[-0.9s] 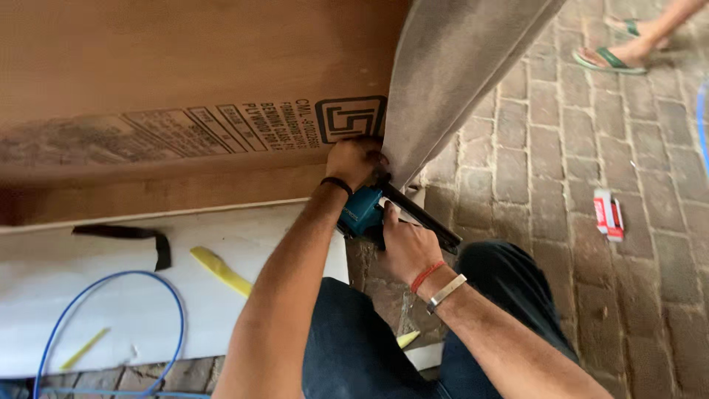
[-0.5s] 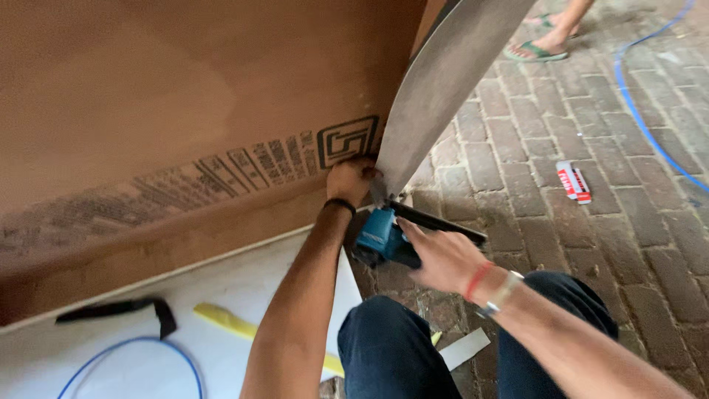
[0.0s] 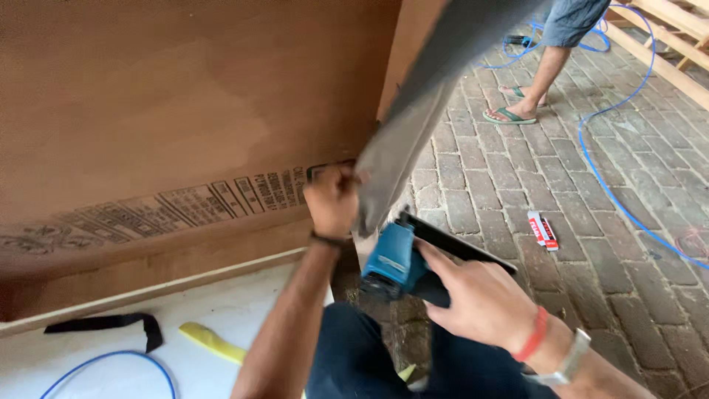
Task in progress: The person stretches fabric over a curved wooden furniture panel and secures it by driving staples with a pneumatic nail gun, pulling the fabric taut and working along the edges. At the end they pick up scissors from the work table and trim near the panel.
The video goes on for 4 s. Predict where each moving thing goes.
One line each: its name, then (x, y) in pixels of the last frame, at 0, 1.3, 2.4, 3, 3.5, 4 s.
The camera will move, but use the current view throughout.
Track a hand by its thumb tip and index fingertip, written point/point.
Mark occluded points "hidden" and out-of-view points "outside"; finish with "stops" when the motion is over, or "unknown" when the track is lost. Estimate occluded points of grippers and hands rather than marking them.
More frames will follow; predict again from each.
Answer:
blue pneumatic staple gun: (404, 260) (350, 231) (387, 63) (358, 126) (360, 179) (367, 158)
grey upholstery fabric: (415, 116) (415, 121) outside outside outside (416, 17)
left hand: (358, 168)/(359, 169) (286, 215)/(286, 208) (399, 28)/(400, 24) (300, 84)/(300, 72) (337, 95)/(333, 62) (377, 100)/(375, 90)
right hand: (429, 304)/(415, 233) (360, 262)/(366, 230) (423, 153)/(446, 55) (389, 186)/(402, 136) (388, 233)/(394, 166) (394, 221)/(403, 141)

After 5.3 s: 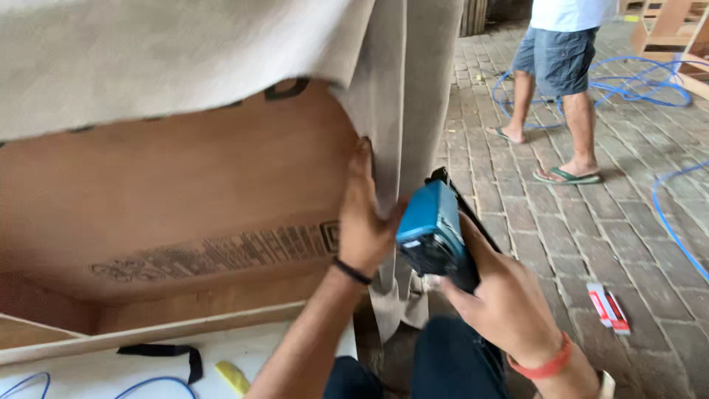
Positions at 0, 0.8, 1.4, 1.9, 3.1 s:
blue pneumatic staple gun: (434, 227) (535, 161) outside outside hidden
grey upholstery fabric: (371, 78) (285, 233) (210, 76) (210, 76) hidden
left hand: (394, 194)/(353, 153) (381, 259)/(355, 247) (475, 112)/(479, 92) outside unknown
right hand: (443, 277)/(457, 208) (514, 195)/(529, 208) (595, 12)/(608, 32) outside unknown

